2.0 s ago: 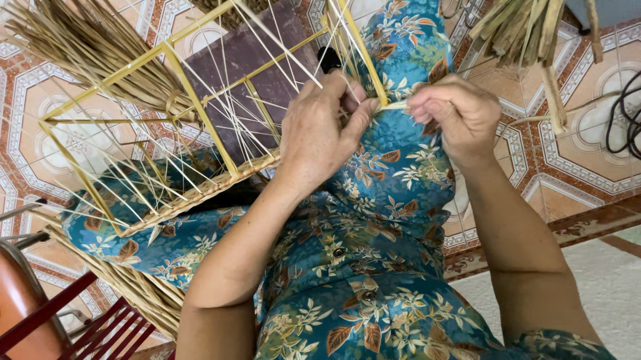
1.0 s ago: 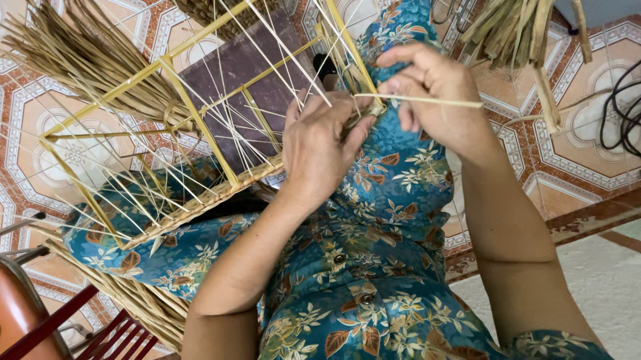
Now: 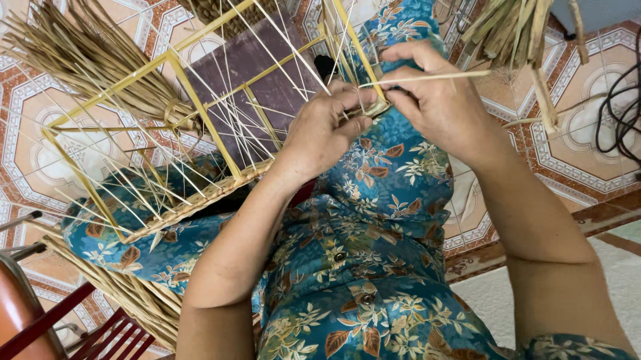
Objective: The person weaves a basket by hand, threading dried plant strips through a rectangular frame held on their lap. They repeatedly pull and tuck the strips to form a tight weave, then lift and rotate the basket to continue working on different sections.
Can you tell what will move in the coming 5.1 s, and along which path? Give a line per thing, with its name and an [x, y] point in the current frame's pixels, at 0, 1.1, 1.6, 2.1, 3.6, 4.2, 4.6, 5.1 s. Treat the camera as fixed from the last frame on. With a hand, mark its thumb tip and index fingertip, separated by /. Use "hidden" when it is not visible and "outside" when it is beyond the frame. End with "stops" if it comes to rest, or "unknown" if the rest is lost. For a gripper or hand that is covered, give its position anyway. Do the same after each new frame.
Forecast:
thin dried plant strip: [426, 77] [422, 70] [427, 65] [438, 64] [430, 49] [434, 60] [434, 57] [408, 49]
left hand: [369, 125]/[378, 98] [362, 122]/[360, 112] [358, 122]/[360, 112] [363, 100]/[374, 96] [364, 97]/[371, 89] [358, 89]/[371, 94] [364, 99]/[373, 95] [366, 98]/[371, 90]
right hand: [389, 91]/[386, 84] [395, 125]/[380, 121] [384, 114]/[397, 114] [380, 109]/[390, 110] [375, 104]/[385, 107] [381, 110]/[388, 110] [380, 105]/[394, 106] [376, 103]/[388, 106]

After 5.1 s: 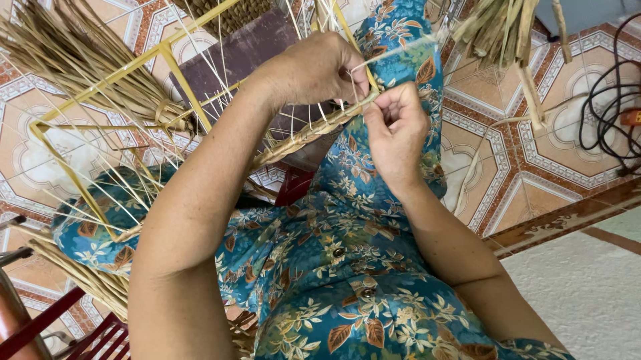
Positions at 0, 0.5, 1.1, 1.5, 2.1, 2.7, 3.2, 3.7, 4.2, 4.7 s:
yellow wire basket frame with woven base: [202, 112] [201, 115] [202, 115] [190, 118] [191, 115] [194, 117] [195, 117] [197, 118] [191, 117] [190, 120]
thin dried plant strip: [399, 50] [464, 125] [444, 97] [437, 124] [445, 120] [440, 121] [453, 114] [438, 80] [423, 40] [400, 50]
left hand: [357, 98]/[362, 90] [354, 108]/[348, 102] [350, 108]/[353, 101] [341, 103]/[331, 103] [328, 91]/[321, 84] [332, 142]/[341, 115] [333, 141]/[340, 113] [336, 142]/[342, 117] [344, 134]/[333, 120] [337, 124]/[335, 116]
right hand: [367, 103]/[379, 107] [380, 115]/[388, 94] [378, 110]/[389, 101] [373, 114]/[372, 85] [354, 98]/[354, 88] [345, 97]/[348, 89] [359, 99]/[350, 93] [363, 100]/[357, 104] [359, 97]/[352, 102] [364, 106]/[343, 97]

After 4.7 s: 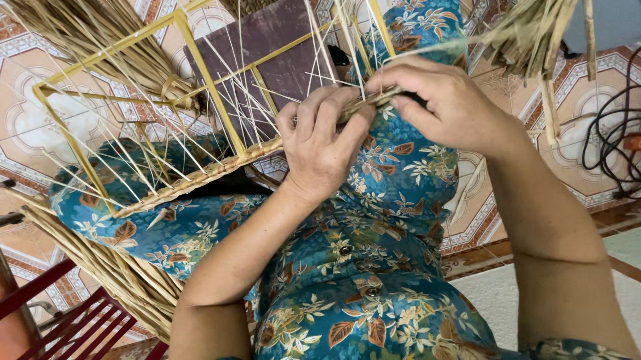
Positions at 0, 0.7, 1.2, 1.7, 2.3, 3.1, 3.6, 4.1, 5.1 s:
yellow wire basket frame with woven base: [217, 92] [218, 97] [223, 88] [219, 89] [219, 95] [236, 92] [217, 93] [221, 81] [220, 84]
left hand: [368, 115]/[369, 106] [366, 108]/[361, 102] [360, 117]/[351, 87] [371, 108]/[363, 97] [288, 133]/[270, 116] [296, 131]/[287, 123] [206, 173]/[179, 162] [226, 155]/[206, 152] [168, 177]/[158, 167]
right hand: [398, 99]/[377, 87] [394, 93]/[396, 54] [411, 86]/[408, 61] [392, 89]/[389, 71] [397, 103]/[395, 89] [325, 117]/[329, 105] [294, 160]/[280, 144] [239, 147]/[230, 136] [185, 171]/[192, 160]

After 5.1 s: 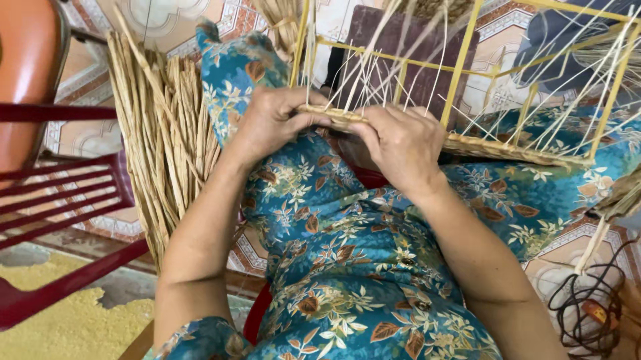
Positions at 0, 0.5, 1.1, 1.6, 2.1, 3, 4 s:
yellow wire basket frame with woven base: [451, 85] [463, 88] [463, 74] [462, 65] [468, 73] [467, 75] [454, 65]
left hand: [326, 119]/[328, 106] [298, 131]/[286, 90] outside/[329, 12] [418, 23]/outside [529, 89]/[542, 27] [536, 89]/[525, 65] [502, 80]/[527, 53]
right hand: [350, 125]/[365, 121] [548, 171]/[568, 156] [612, 95]/outside [615, 87]/[623, 67] [590, 101]/[598, 71] [590, 82]/[599, 72] [562, 108]/[578, 78]

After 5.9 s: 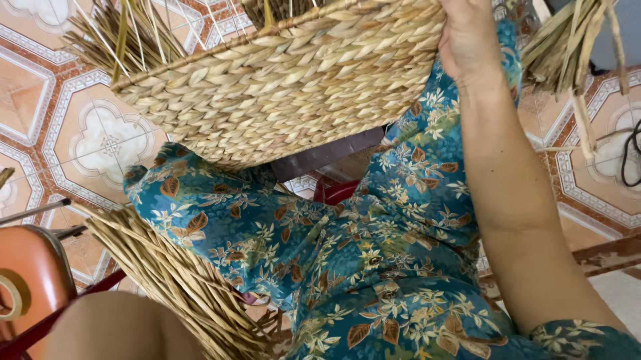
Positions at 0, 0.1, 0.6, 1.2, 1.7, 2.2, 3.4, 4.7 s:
yellow wire basket frame with woven base: [290, 75] [294, 72] [294, 64] [286, 62] [292, 61] [298, 54] outside outside
small purple wooden stool: [329, 155] [329, 155] [329, 155] [329, 155] [329, 155] [329, 155] [302, 105] [282, 97]
left hand: [21, 256]/outside [37, 224]/outside [140, 146]/[128, 118] [162, 176]/[195, 169] [168, 165]/[198, 151] [180, 168]/[153, 146] [251, 92]/[254, 99] [322, 122]/[296, 95]
right hand: outside outside [479, 18]/[448, 27] [466, 42]/[448, 37] [475, 28]/[451, 32] [478, 21]/[452, 17] [636, 28]/[621, 21] outside

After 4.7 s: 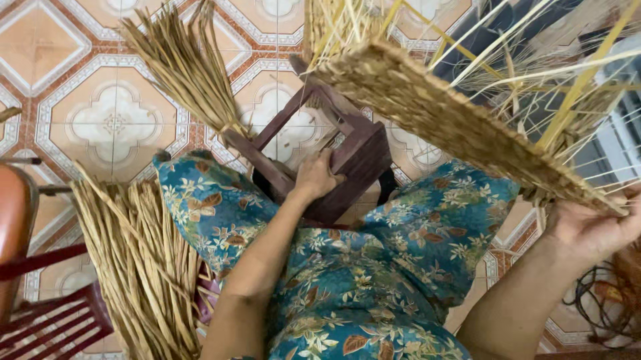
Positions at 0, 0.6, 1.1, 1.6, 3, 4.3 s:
yellow wire basket frame with woven base: [481, 105] [461, 91] [451, 83] [443, 72] [356, 149] [320, 185]
left hand: [344, 177]/[330, 147] [341, 177]/[330, 147] [342, 190]/[335, 159] [349, 194]/[340, 165] [331, 234]/[328, 210] [336, 212]/[334, 193]
right hand: [637, 195]/[632, 179] [634, 182]/[620, 150] [628, 138]/[618, 112] [630, 114]/[620, 110] [471, 179]/[463, 177] [346, 16]/[352, 9]

